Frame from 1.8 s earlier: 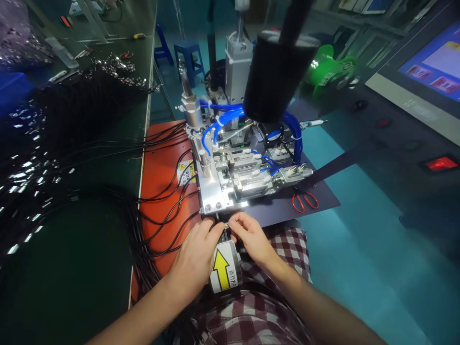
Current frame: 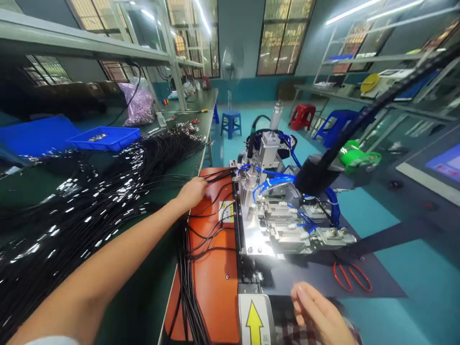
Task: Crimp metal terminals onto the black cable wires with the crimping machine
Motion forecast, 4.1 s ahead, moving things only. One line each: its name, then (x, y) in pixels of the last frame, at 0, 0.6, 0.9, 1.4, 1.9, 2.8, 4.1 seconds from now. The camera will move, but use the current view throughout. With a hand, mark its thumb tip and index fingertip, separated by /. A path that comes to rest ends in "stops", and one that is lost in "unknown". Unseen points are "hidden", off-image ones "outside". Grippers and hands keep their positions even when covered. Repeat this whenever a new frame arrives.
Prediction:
black cable with metal connector: (203, 180) (194, 161) (173, 171) (183, 266) (224, 304) (236, 294) (241, 291)
left hand: (210, 189)/(211, 186) (207, 163)/(203, 159) (169, 180)/(172, 175) (159, 276)/(169, 265) (242, 308)/(252, 316) (247, 299)/(259, 295) (257, 296)/(259, 310)

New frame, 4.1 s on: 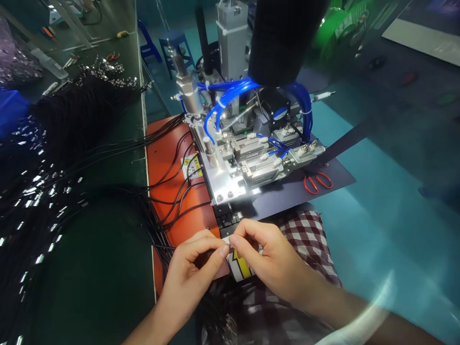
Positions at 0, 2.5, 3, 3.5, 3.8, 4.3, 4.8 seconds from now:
black cable with stripped wires: hidden hidden hidden hidden (178, 283) (209, 247) (233, 244)

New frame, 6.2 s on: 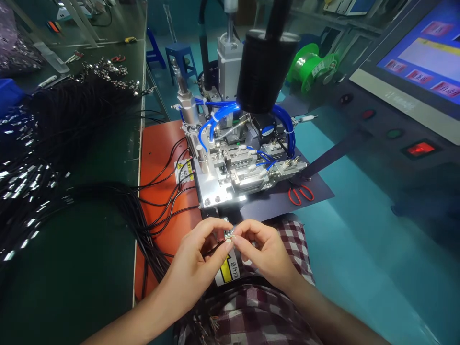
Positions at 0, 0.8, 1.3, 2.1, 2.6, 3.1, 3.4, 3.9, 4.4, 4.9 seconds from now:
black cable with stripped wires: (216, 243) (213, 239) (211, 238) (211, 237) (211, 239) (214, 250) (217, 257) (219, 263) (215, 251) (211, 244)
left hand: (232, 242)/(233, 235) (232, 236)/(227, 233) (227, 233)/(224, 235) (226, 233)/(223, 235) (227, 235)/(223, 240) (233, 247)/(232, 244) (235, 257)/(233, 248) (234, 262)/(235, 246) (230, 252)/(231, 250) (228, 239)/(226, 245)
right hand: (231, 237)/(234, 242) (231, 235)/(232, 243) (232, 231)/(232, 236) (237, 238)/(232, 232) (229, 234)/(230, 241) (232, 247)/(234, 254) (239, 256)/(235, 263) (246, 257)/(244, 270) (239, 244)/(238, 249) (235, 236)/(232, 242)

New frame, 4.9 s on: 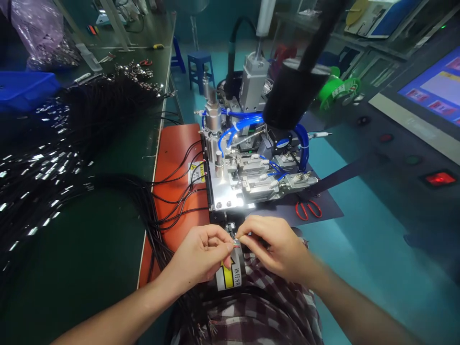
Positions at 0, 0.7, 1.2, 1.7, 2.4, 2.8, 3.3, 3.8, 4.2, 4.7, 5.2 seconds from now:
black cable with stripped wires: (220, 245) (217, 244) (217, 244) (218, 243) (218, 243) (217, 243) (218, 244) (218, 243) (222, 244) (217, 230) (218, 229)
left hand: (238, 243)/(234, 248) (233, 240)/(228, 244) (234, 239)/(228, 246) (236, 239)/(229, 244) (234, 238)/(228, 245) (234, 237)/(227, 245) (236, 239)/(228, 246) (235, 239)/(229, 246) (237, 243)/(235, 249) (221, 233)/(234, 228) (221, 231)/(234, 224)
right hand: (244, 241)/(240, 246) (231, 250)/(231, 254) (233, 241)/(238, 247) (233, 240)/(237, 245) (233, 241)/(237, 249) (234, 242)/(237, 247) (236, 239)/(240, 247) (236, 238)/(238, 247) (236, 240)/(242, 250) (237, 221)/(242, 229) (237, 220)/(241, 230)

